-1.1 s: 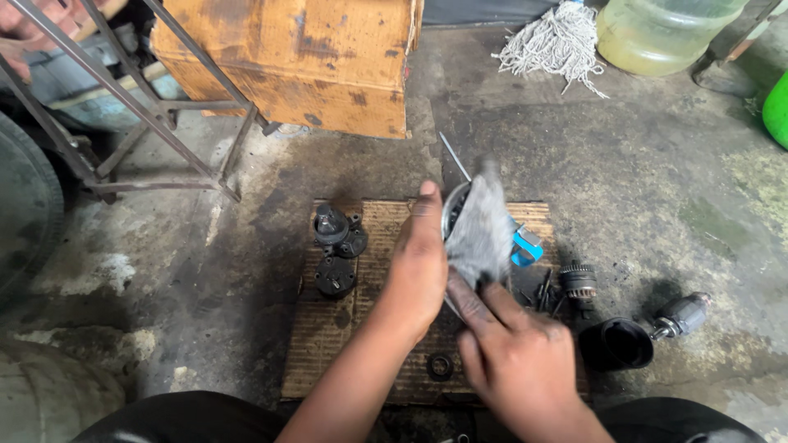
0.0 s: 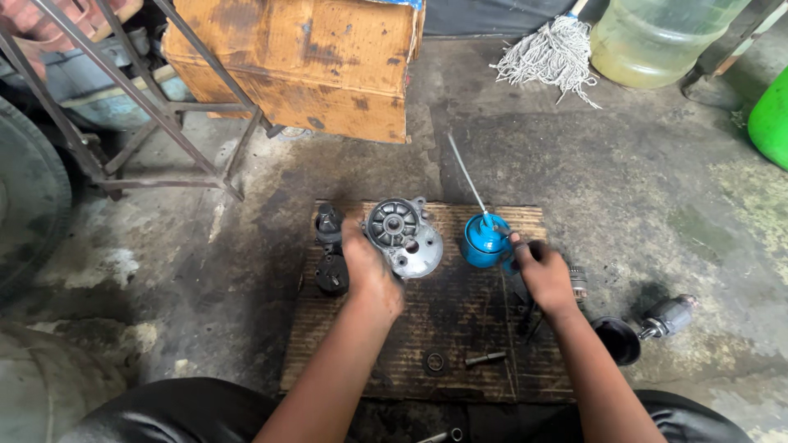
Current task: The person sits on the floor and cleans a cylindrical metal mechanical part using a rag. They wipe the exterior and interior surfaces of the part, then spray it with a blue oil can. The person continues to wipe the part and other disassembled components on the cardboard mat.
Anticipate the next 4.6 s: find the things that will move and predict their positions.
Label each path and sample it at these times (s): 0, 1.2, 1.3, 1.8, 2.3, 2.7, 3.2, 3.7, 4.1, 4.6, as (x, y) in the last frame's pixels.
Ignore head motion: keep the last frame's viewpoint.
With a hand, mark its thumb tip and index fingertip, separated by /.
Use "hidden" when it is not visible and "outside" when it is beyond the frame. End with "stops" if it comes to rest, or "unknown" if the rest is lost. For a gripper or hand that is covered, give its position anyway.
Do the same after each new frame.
silver ribbed metal housing: (405, 237) (323, 210) (323, 210) (322, 208) (323, 208) (323, 205) (325, 196) (328, 195) (340, 200) (333, 201)
blue oil can: (486, 241) (468, 274) (470, 274) (473, 271) stops
left hand: (355, 213)/(395, 201) (272, 222)/(304, 193) (272, 220)/(304, 191) (271, 218)/(304, 190) (274, 218)/(306, 187) (273, 216)/(305, 186) (280, 210)/(311, 188) (284, 208)/(313, 183) (292, 210)/(321, 180) (283, 209)/(314, 177)
right hand: (516, 241)/(520, 260) (524, 244)/(515, 251) (527, 244)/(518, 253) (531, 242)/(524, 252) (528, 241)/(524, 251) (528, 242)/(522, 251) (530, 241)/(527, 256) (531, 239)/(529, 256) (553, 229)/(544, 248) (529, 245)/(520, 257)

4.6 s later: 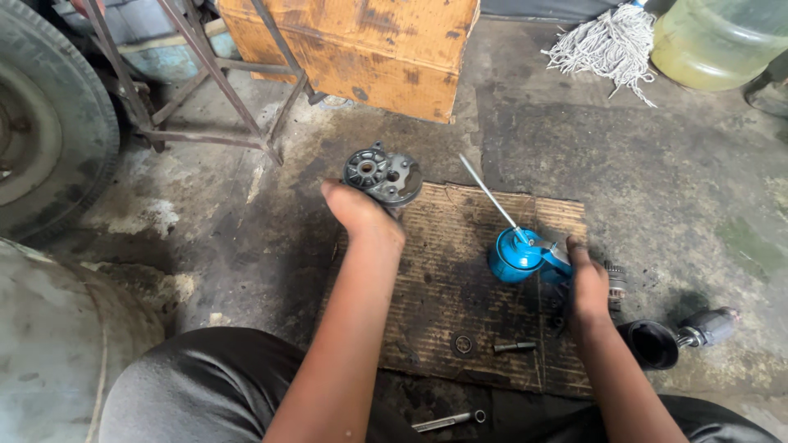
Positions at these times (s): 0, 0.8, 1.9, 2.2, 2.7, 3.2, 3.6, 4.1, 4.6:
silver ribbed metal housing: (382, 175) (497, 219) (528, 205) (537, 216) (532, 215) (532, 224) (527, 225) stops
blue oil can: (516, 255) (543, 255) stops
left hand: (332, 177)/(365, 147) (439, 196)/(490, 198) (476, 187)/(520, 184) (477, 186)/(532, 193) (472, 187)/(519, 198) stops
right hand: (576, 241)/(563, 252) (602, 231)/(572, 179) (614, 216)/(559, 196) (635, 220)/(561, 198) (629, 223)/(566, 194) (632, 219)/(581, 182) (632, 228)/(584, 178) (633, 234)/(568, 192) (635, 231)/(574, 189)

